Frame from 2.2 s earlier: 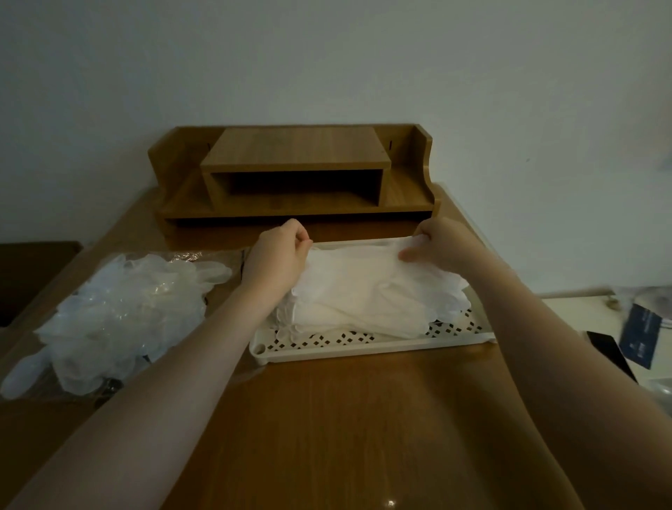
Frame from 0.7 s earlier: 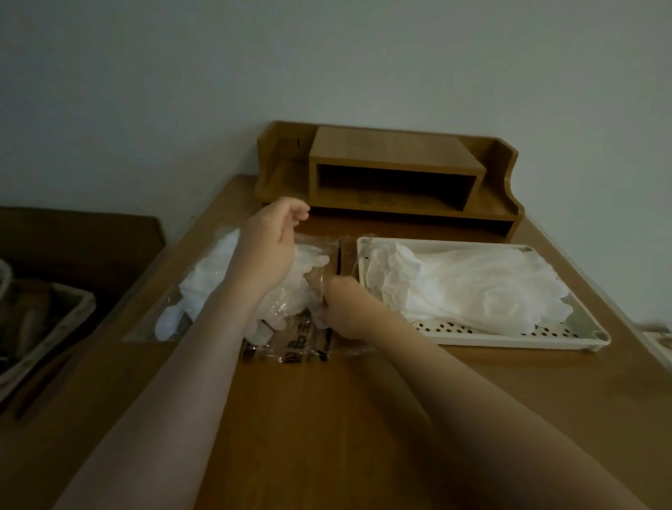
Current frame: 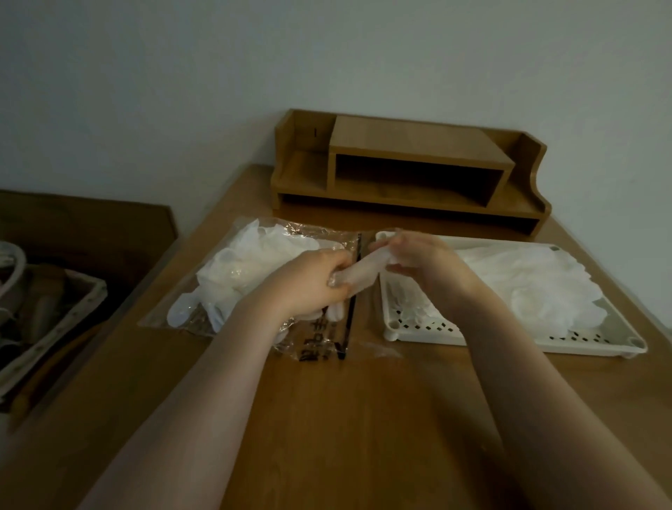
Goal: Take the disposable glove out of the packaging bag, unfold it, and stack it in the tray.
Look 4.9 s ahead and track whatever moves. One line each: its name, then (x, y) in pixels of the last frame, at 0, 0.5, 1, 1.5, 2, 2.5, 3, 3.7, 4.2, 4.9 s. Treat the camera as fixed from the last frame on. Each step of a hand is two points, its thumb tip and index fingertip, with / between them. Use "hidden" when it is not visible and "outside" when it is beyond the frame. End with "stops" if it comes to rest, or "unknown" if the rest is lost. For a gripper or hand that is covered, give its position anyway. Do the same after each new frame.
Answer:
white disposable glove: (360, 272) (409, 250) (416, 293) (458, 269) (491, 307) (550, 295) (527, 295) (533, 287) (535, 283) (493, 280)
left hand: (355, 283)/(349, 277) (360, 248)/(367, 261) (418, 203)/(433, 215) (445, 296)/(435, 280) (458, 266)/(490, 282) (502, 233)/(510, 227) (466, 237)/(477, 245) (484, 237)/(513, 262) (485, 238)/(532, 253) (490, 257)/(486, 236)
right hand: (388, 244)/(374, 255) (458, 214)/(450, 218) (388, 244)/(378, 247) (495, 185)/(490, 206) (503, 237)/(496, 181) (556, 276)/(551, 276) (536, 274)/(505, 283) (538, 273)/(484, 264) (570, 273)/(558, 276) (455, 281)/(459, 236)

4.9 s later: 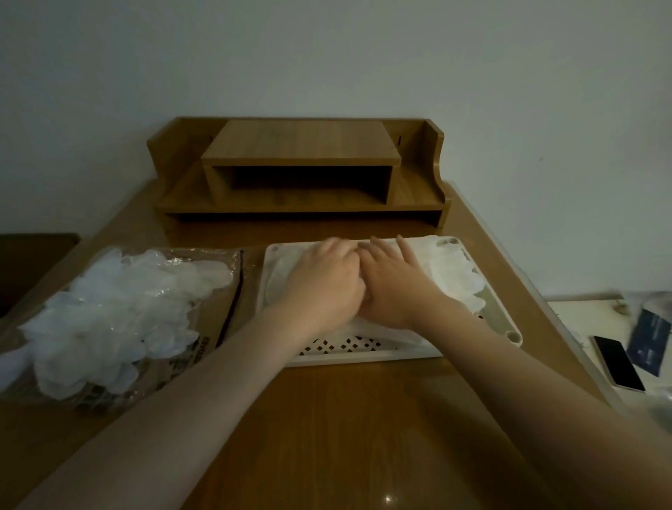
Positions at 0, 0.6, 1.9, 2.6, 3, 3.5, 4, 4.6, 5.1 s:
clear plastic bag of gloves: (121, 321) (121, 321) (113, 311) (120, 313) (99, 320) stops
white disposable glove: hidden hidden (205, 275) (205, 255) (238, 305) (221, 285) (284, 297) (318, 312) (396, 262)
left hand: (363, 266)/(365, 242) (344, 309)/(309, 258) (162, 266)/(166, 270) (186, 284)/(179, 275) (222, 275)/(224, 279) (184, 237)/(212, 229) (226, 247)/(225, 284) (289, 188)/(310, 230) (321, 197)/(335, 218)
right hand: (336, 294)/(344, 243) (364, 318)/(385, 244) (232, 284)/(206, 252) (262, 204)/(240, 218) (259, 242)/(250, 260) (249, 256)/(227, 252) (333, 276)/(290, 272) (343, 313)/(314, 312) (429, 228)/(421, 237)

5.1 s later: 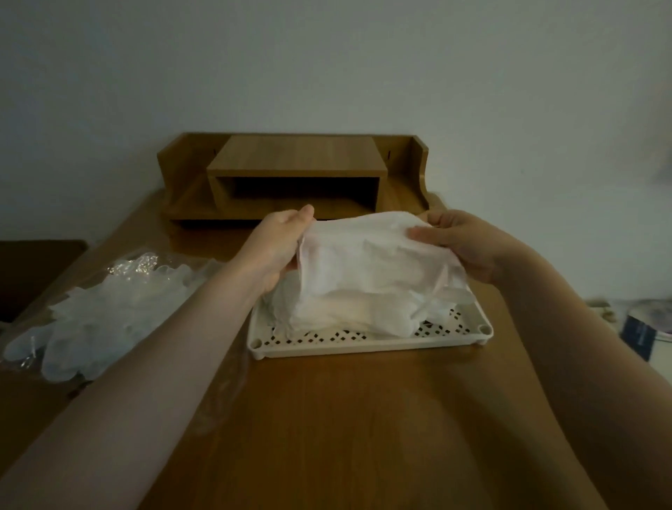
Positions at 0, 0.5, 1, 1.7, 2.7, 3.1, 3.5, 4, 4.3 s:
white disposable glove: (378, 261) (365, 212) (358, 286) (351, 282) (348, 290) stops
white disposable glove: hidden hidden hidden hidden (233, 283) (236, 274) (282, 267) (310, 280) (315, 264)
left hand: (312, 204)/(325, 222) (328, 220)/(333, 217) (309, 306)/(312, 318) (334, 304)/(303, 260) (183, 254)/(188, 249) (220, 284)/(227, 294) (221, 297)/(216, 314) (281, 305)/(288, 296) (261, 236)/(273, 234)
right hand: (406, 231)/(400, 239) (397, 211)/(393, 202) (392, 274)/(396, 292) (353, 324)/(378, 254) (232, 284)/(234, 295) (241, 252)/(235, 266) (305, 223)/(283, 215) (338, 234)/(307, 223) (406, 234)/(379, 245)

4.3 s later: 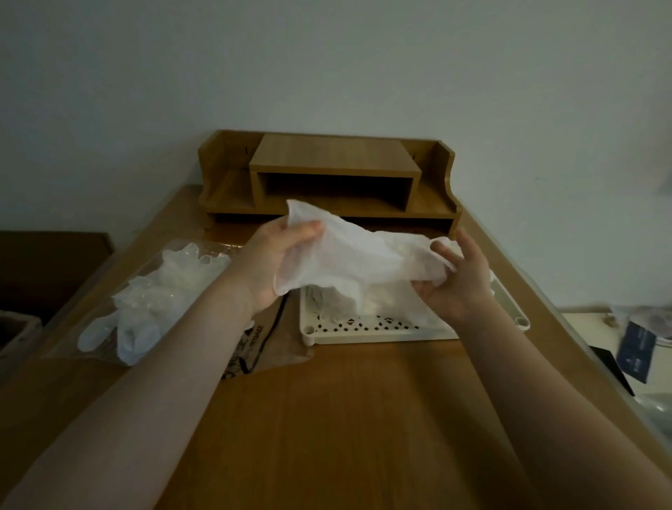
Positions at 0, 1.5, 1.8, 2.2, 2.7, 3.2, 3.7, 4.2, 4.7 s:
clear plastic bag of gloves: (163, 302) (163, 302) (163, 302) (163, 302) (163, 302) (152, 300) (171, 298) (180, 291) (180, 291)
white disposable glove: (362, 256) (405, 273) (401, 273) (401, 278) (409, 276) stops
white disposable glove: hidden hidden hidden hidden hidden (242, 308) (268, 276) (313, 242) (334, 255)
left hand: (330, 224)/(335, 224) (345, 237)/(329, 239) (367, 243)/(365, 197) (401, 303)/(358, 255) (310, 245)/(312, 219) (238, 248)/(239, 246) (262, 288)/(260, 286) (326, 270)/(301, 200) (327, 186)/(333, 192)
right hand: (452, 229)/(423, 240) (437, 232)/(437, 240) (392, 259)/(391, 226) (399, 317)/(408, 251) (318, 281)/(313, 285) (251, 301)/(246, 298) (294, 235)/(285, 249) (344, 184)/(333, 197) (354, 200)/(329, 207)

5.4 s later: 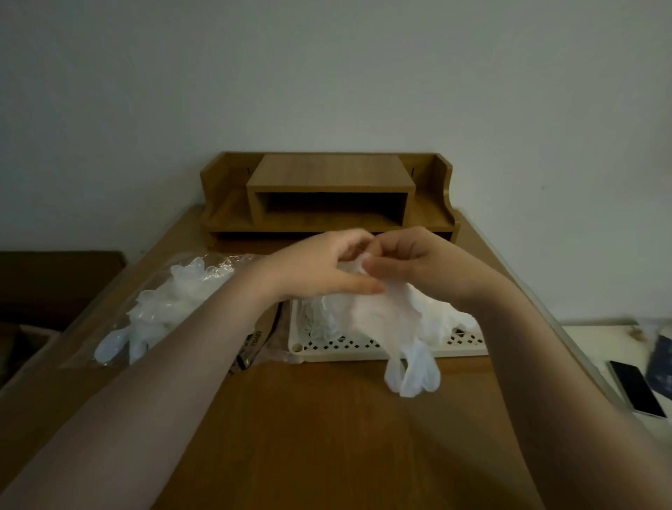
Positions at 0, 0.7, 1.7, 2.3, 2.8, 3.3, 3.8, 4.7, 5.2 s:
clear plastic bag of gloves: (168, 305) (168, 305) (168, 305) (168, 305) (175, 315) (163, 309) (173, 304) (182, 305) (182, 305)
white disposable glove: (383, 315) (413, 273) (381, 294) (385, 295) stops
white disposable glove: hidden hidden hidden hidden hidden (248, 312) (252, 287) (267, 302) (264, 300)
left hand: (395, 288)/(391, 260) (370, 216)/(373, 222) (314, 284)/(322, 298) (376, 325)/(349, 271) (256, 279)/(260, 242) (224, 258)/(230, 262) (224, 265)/(228, 267) (263, 291)/(263, 303) (261, 274)/(263, 275)
right hand: (360, 257)/(361, 276) (419, 273)/(412, 274) (413, 312)/(398, 304) (395, 333)/(411, 270) (274, 312)/(272, 314) (255, 307)/(244, 289) (267, 258)/(262, 264) (274, 271)/(273, 275) (281, 260)/(266, 263)

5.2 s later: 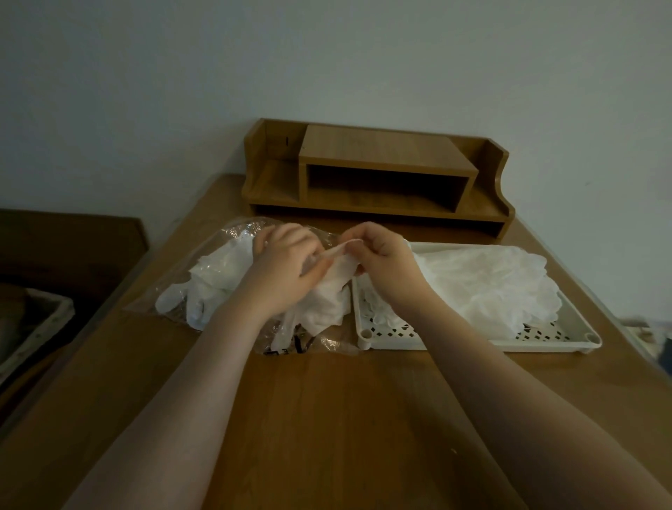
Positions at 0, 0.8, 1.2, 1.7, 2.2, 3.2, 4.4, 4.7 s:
white disposable glove: (331, 282) (350, 263) (358, 244) (404, 233) (489, 280) (490, 221) (449, 282) (445, 283)
left hand: (334, 254)/(324, 255) (347, 237)/(337, 244) (344, 208)/(351, 222) (372, 156)/(378, 176) (450, 191)/(424, 197) (459, 191)/(462, 192) (450, 298)/(433, 255) (447, 319)/(405, 250)
right hand: (350, 240)/(336, 242) (389, 219)/(367, 232) (403, 212)/(379, 213) (424, 209)/(399, 209) (497, 230)/(494, 243) (518, 203)/(522, 221) (436, 316)/(443, 256) (448, 324)/(475, 252)

